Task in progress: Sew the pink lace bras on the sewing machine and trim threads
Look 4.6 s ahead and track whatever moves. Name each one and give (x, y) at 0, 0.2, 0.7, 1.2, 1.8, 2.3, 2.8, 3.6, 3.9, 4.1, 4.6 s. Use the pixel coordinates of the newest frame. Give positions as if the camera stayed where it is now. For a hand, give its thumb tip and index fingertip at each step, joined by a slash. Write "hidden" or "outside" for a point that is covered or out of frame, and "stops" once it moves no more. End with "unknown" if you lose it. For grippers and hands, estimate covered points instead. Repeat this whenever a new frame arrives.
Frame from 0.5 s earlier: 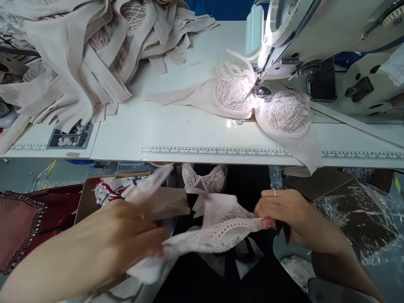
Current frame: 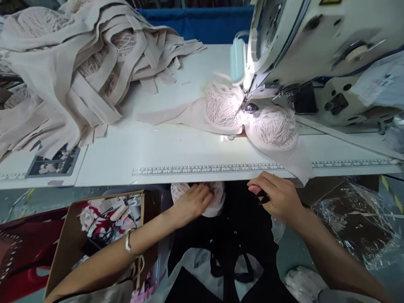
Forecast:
pink lace bra: (244, 120) (244, 120) (245, 122) (242, 121) (238, 122) (243, 123) (241, 124) (235, 129) (233, 127) (227, 125) (222, 122)
orange and black thread snips: (262, 198) (281, 143) (271, 115) (263, 126) (260, 124) (266, 117) (260, 127) (259, 126) (260, 129) stops
left hand: (205, 196)/(208, 196) (229, 174)/(232, 172) (230, 124)/(234, 131) (231, 121)/(239, 121) (224, 114)/(237, 118) (249, 138)/(240, 125) (237, 127)/(242, 118) (243, 125)/(247, 127) (244, 124)/(243, 129) (239, 120)/(243, 124) (237, 122)/(234, 130)
right hand: (252, 181)/(249, 187) (273, 136)/(265, 134) (266, 116)/(264, 115) (269, 124)/(245, 116) (260, 123)/(250, 117) (256, 117)/(264, 122) (270, 123)/(245, 116) (266, 123)/(247, 118) (260, 119)/(248, 124) stops

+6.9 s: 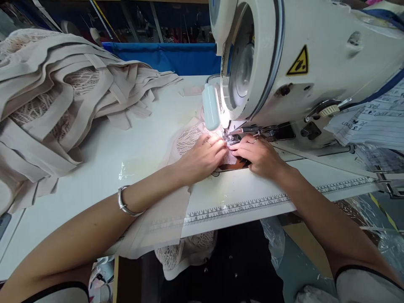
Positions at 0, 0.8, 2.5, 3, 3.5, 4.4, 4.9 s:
pink lace bra: (199, 143) (195, 139) (187, 120) stops
pink lace bra: hidden hidden hidden hidden (179, 231) (212, 212) (214, 214)
right hand: (240, 151)/(232, 157) (242, 151)/(235, 159) (245, 151)/(239, 158) (238, 152)/(240, 158) (233, 276)/outside (211, 205)/(232, 209) (213, 199)/(229, 206)

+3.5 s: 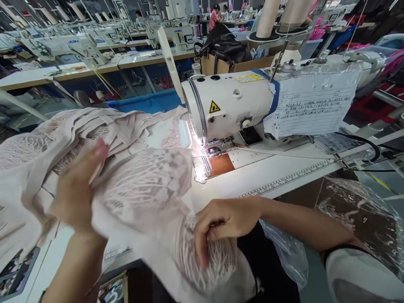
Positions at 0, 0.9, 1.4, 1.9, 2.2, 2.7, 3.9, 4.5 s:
pink lace bra: (167, 215) (197, 208) (200, 209) (202, 209) (198, 203) (189, 202) (230, 188) (229, 187)
orange and black thread snips: hidden (212, 199) (212, 194) (204, 196) (209, 186) (189, 211) hidden (220, 161)
right hand: (207, 239)/(216, 266) (193, 200)/(214, 203) (194, 195)/(213, 202) (189, 205)/(206, 207) (191, 194)/(205, 200) (181, 214)/(190, 219) (218, 173)/(222, 172) (215, 162)/(221, 165)

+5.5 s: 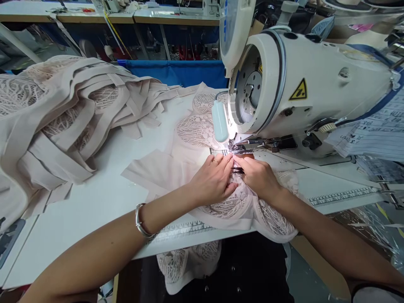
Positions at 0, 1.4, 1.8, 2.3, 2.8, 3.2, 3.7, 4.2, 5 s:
pink lace bra: (251, 198) (251, 195) (243, 189) (241, 193) (239, 187) (239, 182) (238, 178) (239, 172) (242, 170)
orange and black thread snips: (238, 170) (241, 166) (237, 160) (254, 188) (252, 175) (247, 170) (248, 169) (246, 165) hidden
left hand: (237, 183)/(233, 160) (229, 178)/(236, 172) (222, 168)/(228, 171) (232, 183)/(236, 177) (236, 184)/(237, 176) (237, 185)/(234, 172) (236, 181)/(232, 167) (234, 176)/(232, 167) (234, 176)/(233, 165)
right hand: (244, 165)/(232, 157) (244, 164)/(232, 159) (236, 158)/(235, 161) (246, 180)/(253, 186) (253, 173)/(236, 160) (252, 169)/(233, 156) (252, 165)/(233, 158) (251, 161)/(234, 160) (256, 161)/(235, 156)

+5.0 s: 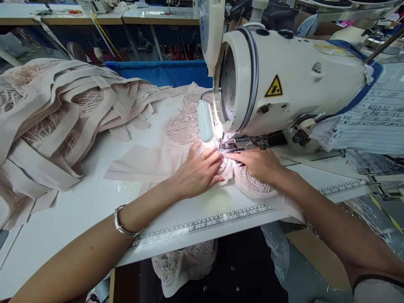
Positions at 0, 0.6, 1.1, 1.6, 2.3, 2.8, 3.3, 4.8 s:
pink lace bra: (183, 127) (183, 127) (183, 127) (150, 116) (89, 94) outside hidden hidden
orange and black thread snips: hidden hidden hidden (231, 201) (171, 135) (178, 154) (201, 230) (254, 262)
left hand: (224, 175)/(224, 164) (224, 173)/(224, 164) (214, 158)/(217, 155) unknown
right hand: (247, 160)/(227, 155) (245, 159)/(228, 161) (240, 156)/(231, 152) (217, 197)/(214, 204) (173, 118)/(172, 126) (174, 131)/(174, 146) (172, 248)/(188, 242) (238, 275)/(256, 272)

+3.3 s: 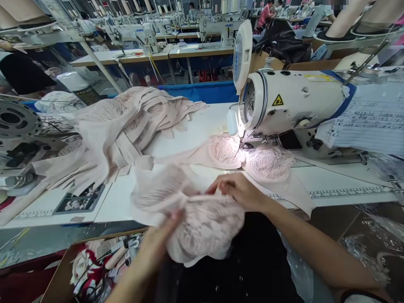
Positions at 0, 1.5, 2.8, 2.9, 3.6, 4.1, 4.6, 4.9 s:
pink lace bra: (189, 215) (222, 284) (228, 278) (228, 273) (237, 283) (237, 280) (280, 287) (255, 253)
orange and black thread snips: (229, 184) (265, 225) (257, 245) (255, 242) (250, 254) (249, 252) (338, 264) (268, 247)
left hand: (188, 211)/(193, 205) (205, 238)/(201, 243) (223, 233)/(202, 240) (223, 234)/(201, 240) (221, 279)/(226, 274) (224, 275)/(223, 266) (231, 242)/(231, 229) (255, 263)/(253, 245)
right hand: (214, 183)/(218, 197) (252, 228)/(267, 238) (241, 256)/(247, 261) (242, 250)/(248, 258) (248, 279)/(245, 273) (246, 278)/(243, 270) (333, 297)/(318, 284) (249, 251)/(253, 256)

